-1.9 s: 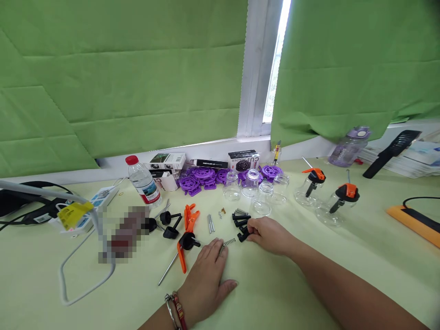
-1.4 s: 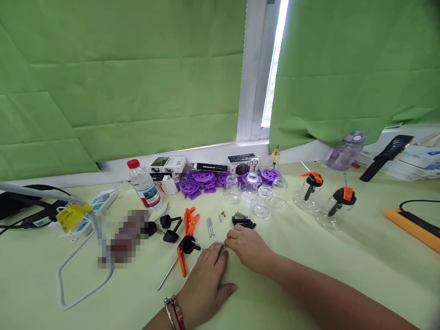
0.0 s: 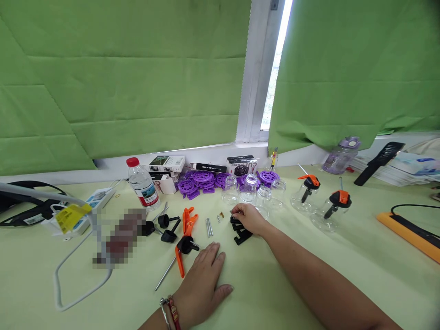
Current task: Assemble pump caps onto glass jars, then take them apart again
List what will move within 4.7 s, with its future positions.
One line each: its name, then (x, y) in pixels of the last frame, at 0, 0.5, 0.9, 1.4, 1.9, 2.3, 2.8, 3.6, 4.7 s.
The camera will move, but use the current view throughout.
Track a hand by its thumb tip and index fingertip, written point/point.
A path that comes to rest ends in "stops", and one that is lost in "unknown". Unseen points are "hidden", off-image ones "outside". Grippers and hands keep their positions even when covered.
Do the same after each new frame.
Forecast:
right hand: (234, 215)/(232, 215) (250, 207)/(247, 209) (254, 210)/(251, 211) (253, 216)/(251, 221) (253, 216)/(247, 218) (259, 215)/(251, 210) (253, 217)/(251, 219) (240, 217)/(236, 219) (244, 213)/(243, 218)

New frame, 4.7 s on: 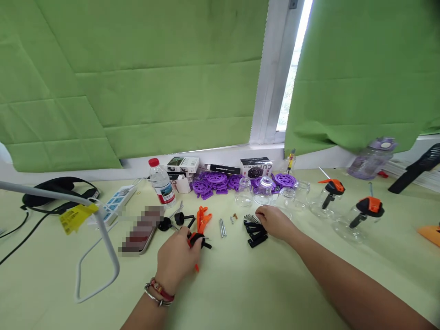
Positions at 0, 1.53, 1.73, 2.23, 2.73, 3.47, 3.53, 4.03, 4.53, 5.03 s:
black pump cap with metal nozzle: (197, 240) (187, 227) (189, 223) (207, 231) (164, 227) (166, 226) (166, 226) (170, 239) stops
orange pump lever: (196, 260) (183, 252) (187, 245) (208, 252) (214, 231) (202, 227) (209, 222) stops
clear glass jar: (352, 225) (352, 225) (352, 225) (352, 225) (352, 225) (352, 225) (352, 225) (351, 223) (340, 221) (251, 262)
black pump cap with orange lever and nozzle: (370, 207) (370, 207) (370, 207) (370, 207) (370, 207) (370, 207) (370, 207) (368, 206) (373, 204) (225, 256)
black plastic pump tube: (356, 221) (356, 221) (356, 221) (356, 221) (356, 221) (356, 221) (356, 221) (359, 216) (352, 216) (247, 262)
left hand: (197, 238)/(192, 241) (189, 235)/(192, 224) (190, 228)/(193, 223) (200, 246)/(202, 220) (169, 225)/(167, 221) (175, 234)/(172, 233) (176, 231)/(172, 231) (220, 253)/(223, 243) (218, 253)/(222, 239) (243, 274)/(233, 241)
right hand: (259, 215)/(257, 220) (219, 232)/(219, 237) (216, 236)/(216, 241) (212, 242)/(214, 247) (210, 225)/(217, 227) (208, 225)/(207, 220) (215, 220)/(213, 213) (342, 206)/(379, 197) (331, 213)/(356, 204) (241, 279)/(234, 244)

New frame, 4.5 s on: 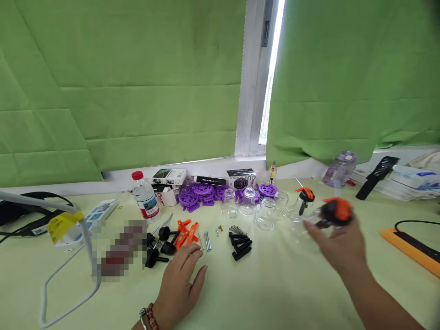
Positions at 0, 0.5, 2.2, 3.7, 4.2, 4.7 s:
clear glass jar: (313, 229) (233, 277) (226, 267) (340, 233) (327, 234) (320, 233)
black pump cap with orange lever and nozzle: (337, 212) (206, 273) (187, 273) (180, 258) (183, 262) (183, 261)
black plastic pump tube: (322, 224) (228, 277) (215, 269) (208, 253) (211, 252) (212, 254)
left hand: (201, 270)/(204, 254) (222, 290)/(214, 255) (189, 270)/(195, 258) (188, 254)/(186, 243) (195, 268)/(188, 245) (195, 265)/(185, 243)
right hand: (304, 221)/(325, 212) (221, 296)/(216, 259) (243, 266)/(229, 243) (331, 246)/(347, 237) (318, 240)/(346, 232) unknown

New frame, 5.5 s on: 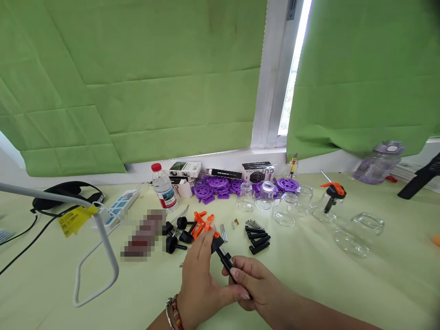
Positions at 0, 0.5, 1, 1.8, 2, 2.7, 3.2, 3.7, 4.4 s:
black plastic pump tube: (230, 268) (236, 276) (235, 276) (235, 276) (231, 266) (230, 267) (230, 266) (228, 260) (228, 262)
left hand: (244, 294)/(214, 232) (246, 296)/(219, 234) (233, 281)/(219, 237) (239, 283)/(220, 240) (235, 275)/(216, 235) (229, 275)/(220, 244) (232, 275)/(220, 245) (229, 271)/(215, 237) (233, 268)/(215, 238)
right hand: (230, 267)/(228, 276) (230, 267)/(229, 278) (226, 266)/(229, 279) (223, 263)/(228, 276) (225, 262)/(227, 276) (223, 267)/(232, 278) (225, 266)/(229, 278) (228, 265)/(226, 271) (238, 263)/(224, 261)

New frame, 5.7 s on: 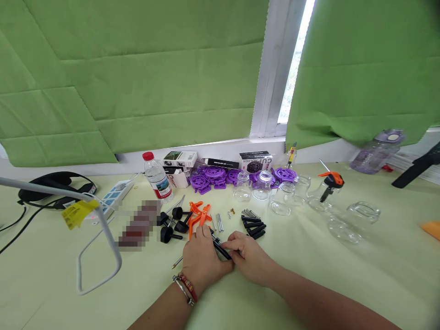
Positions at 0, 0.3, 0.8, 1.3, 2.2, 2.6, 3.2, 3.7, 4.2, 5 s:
black pump cap with orange lever and nozzle: (210, 231) (210, 231) (210, 231) (209, 231) (205, 233) (201, 229) (205, 235) (201, 237) stops
black plastic pump tube: (223, 250) (223, 251) (223, 251) (223, 250) (224, 252) (220, 245) (238, 246) (241, 247) (257, 249) (256, 241)
left hand: (229, 256)/(211, 229) (229, 256)/(211, 227) (229, 256)/(211, 229) (231, 258)/(210, 228) (230, 259)/(205, 219) (228, 258)/(212, 223) (216, 247)/(213, 227) (231, 255)/(233, 241) (222, 254)/(230, 255) (227, 253)/(232, 250)
right hand: (235, 252)/(220, 251) (235, 253)/(220, 250) (235, 251)/(223, 252) (237, 245)/(228, 247) (239, 243)/(229, 233) (224, 247)/(228, 258) (242, 250)/(244, 251) (246, 243)/(249, 252) (262, 249)/(259, 251) (242, 258)/(235, 251)

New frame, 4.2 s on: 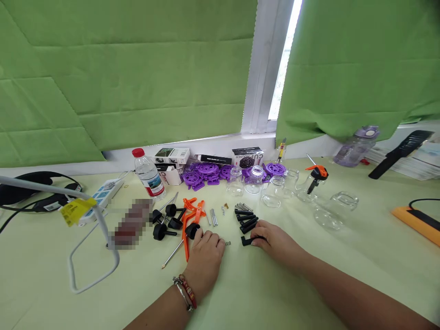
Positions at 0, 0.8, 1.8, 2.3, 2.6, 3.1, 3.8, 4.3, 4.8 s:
metal coil spring: (227, 243) (229, 242) (227, 246) (227, 246) (227, 246) (227, 246) (224, 228) (240, 205) (240, 204)
left hand: (216, 247)/(224, 248) (221, 246)/(226, 243) (215, 245)/(221, 250) (217, 245)/(221, 251) (217, 245)/(222, 251) (219, 244)/(222, 249) (215, 238)/(219, 229) (218, 240)/(222, 231) (217, 241)/(221, 232)
right hand: (254, 240)/(252, 242) (236, 250)/(229, 244) (230, 217)/(224, 216) (233, 213)/(235, 219) (232, 211)/(232, 216) (243, 206)/(239, 209) (231, 226)/(226, 227) (247, 205)/(243, 206) (242, 205)/(241, 203)

